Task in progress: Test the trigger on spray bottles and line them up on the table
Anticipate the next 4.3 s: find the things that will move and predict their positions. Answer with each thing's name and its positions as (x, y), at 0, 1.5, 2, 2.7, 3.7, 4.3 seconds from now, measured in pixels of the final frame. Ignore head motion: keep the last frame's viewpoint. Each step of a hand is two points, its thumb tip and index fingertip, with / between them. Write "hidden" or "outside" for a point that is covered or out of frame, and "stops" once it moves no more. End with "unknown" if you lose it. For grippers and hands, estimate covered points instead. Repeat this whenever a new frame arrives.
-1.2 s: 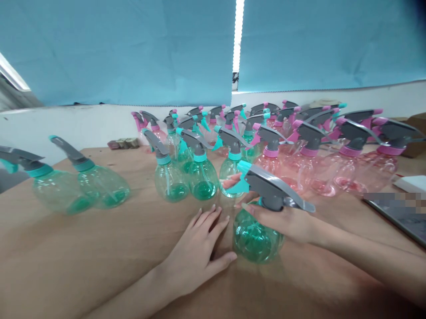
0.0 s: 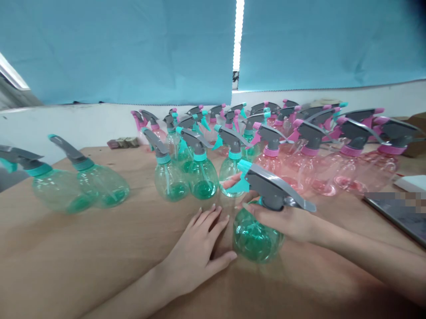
green spray bottle with grey and teal trigger: (260, 222) (260, 222) (260, 222) (260, 221) (264, 221) (226, 227)
left hand: (236, 255)/(229, 218) (236, 255)/(231, 219) (236, 256)/(232, 219) (235, 255)/(230, 219) (235, 252)/(232, 221) (225, 269)/(217, 218)
right hand: (250, 206)/(234, 194) (249, 207)/(228, 186) (251, 208)/(239, 205) (250, 206)/(238, 208) (250, 208)/(229, 187) (202, 214)/(191, 181)

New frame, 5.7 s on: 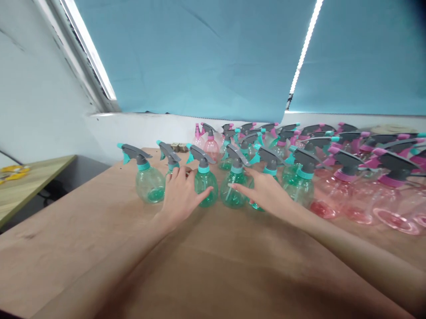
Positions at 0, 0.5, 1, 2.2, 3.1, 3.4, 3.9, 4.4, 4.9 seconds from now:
green spray bottle with grey and teal trigger: (236, 180) (235, 181) (241, 209) (318, 234) (343, 229) (342, 229) (343, 228) (349, 233) (341, 227)
left hand: (210, 186)/(199, 174) (210, 189)/(196, 171) (245, 237)/(231, 198) (332, 286)/(301, 219) (308, 273)/(294, 227) (306, 271)/(291, 232) (305, 268)/(296, 234) (302, 267)/(294, 232) (300, 266)/(292, 234)
right hand: (233, 184)/(241, 170) (230, 185)/(241, 170) (239, 221)/(244, 196) (309, 212)/(301, 197) (331, 212)/(320, 194) (331, 213)/(320, 195) (332, 213)/(320, 198) (339, 219)/(337, 214) (322, 207)/(315, 181)

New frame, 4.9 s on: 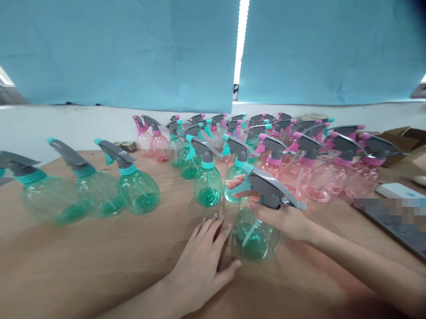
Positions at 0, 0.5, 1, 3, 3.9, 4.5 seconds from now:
right hand: (246, 203)/(237, 178) (245, 206)/(233, 178) (245, 207)/(234, 178) (255, 210)/(247, 203) (249, 210)/(235, 179) (249, 207)/(236, 177)

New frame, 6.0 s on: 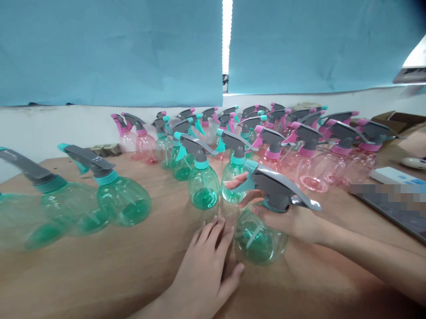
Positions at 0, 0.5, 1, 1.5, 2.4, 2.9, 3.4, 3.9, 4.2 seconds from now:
right hand: (254, 208)/(232, 178) (262, 212)/(258, 207) (254, 208)/(233, 181) (254, 207)/(232, 178) (254, 205)/(234, 179) (253, 204)/(235, 180) (260, 209)/(244, 192) (265, 211)/(246, 198) (258, 208)/(236, 180)

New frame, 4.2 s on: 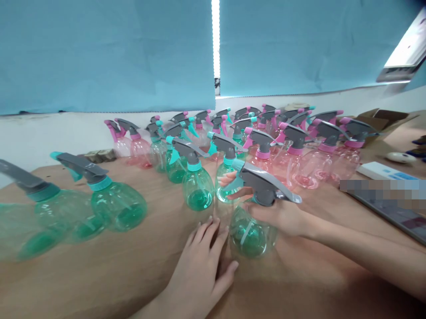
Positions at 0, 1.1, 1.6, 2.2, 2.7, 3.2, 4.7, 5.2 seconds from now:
green spray bottle with grey and teal trigger: (256, 218) (256, 218) (255, 218) (257, 219) (257, 218) (252, 218) (157, 195) (157, 190)
left hand: (231, 262)/(230, 234) (231, 261)/(231, 235) (231, 262)/(230, 235) (230, 262)/(230, 233) (230, 260)/(230, 232) (250, 266)/(235, 219) (147, 276)/(151, 249) (149, 278)/(153, 249)
right hand: (248, 207)/(225, 182) (245, 207)/(222, 182) (245, 207)/(223, 183) (252, 209)/(240, 200) (249, 207)/(223, 187) (236, 206)/(223, 173) (148, 193)/(156, 173) (156, 196)/(162, 166)

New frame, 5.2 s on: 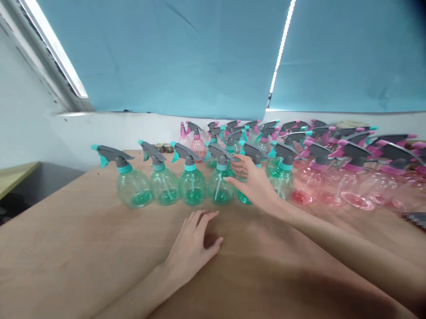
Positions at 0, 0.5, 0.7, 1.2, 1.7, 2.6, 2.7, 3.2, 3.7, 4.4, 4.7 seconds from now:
green spray bottle with grey and teal trigger: (248, 180) (248, 180) (248, 180) (249, 179) (283, 217) (348, 221) (346, 216) (345, 214) stops
left hand: (215, 236)/(219, 217) (226, 231)/(230, 215) (232, 222)/(236, 210) (243, 218)/(245, 206) (300, 252)/(277, 204) (321, 259)/(308, 216) (306, 250)/(299, 215) (299, 245)/(295, 217) (296, 241)/(293, 218) stops
right hand: (228, 178)/(232, 157) (269, 179)/(268, 174) (260, 180)/(261, 166) (248, 182)/(255, 167) (300, 234)/(297, 212) (348, 207)/(337, 192) (346, 202)/(336, 188) (344, 198)/(361, 198) (343, 198)/(328, 176) (338, 197)/(317, 171) (338, 196)/(318, 170)

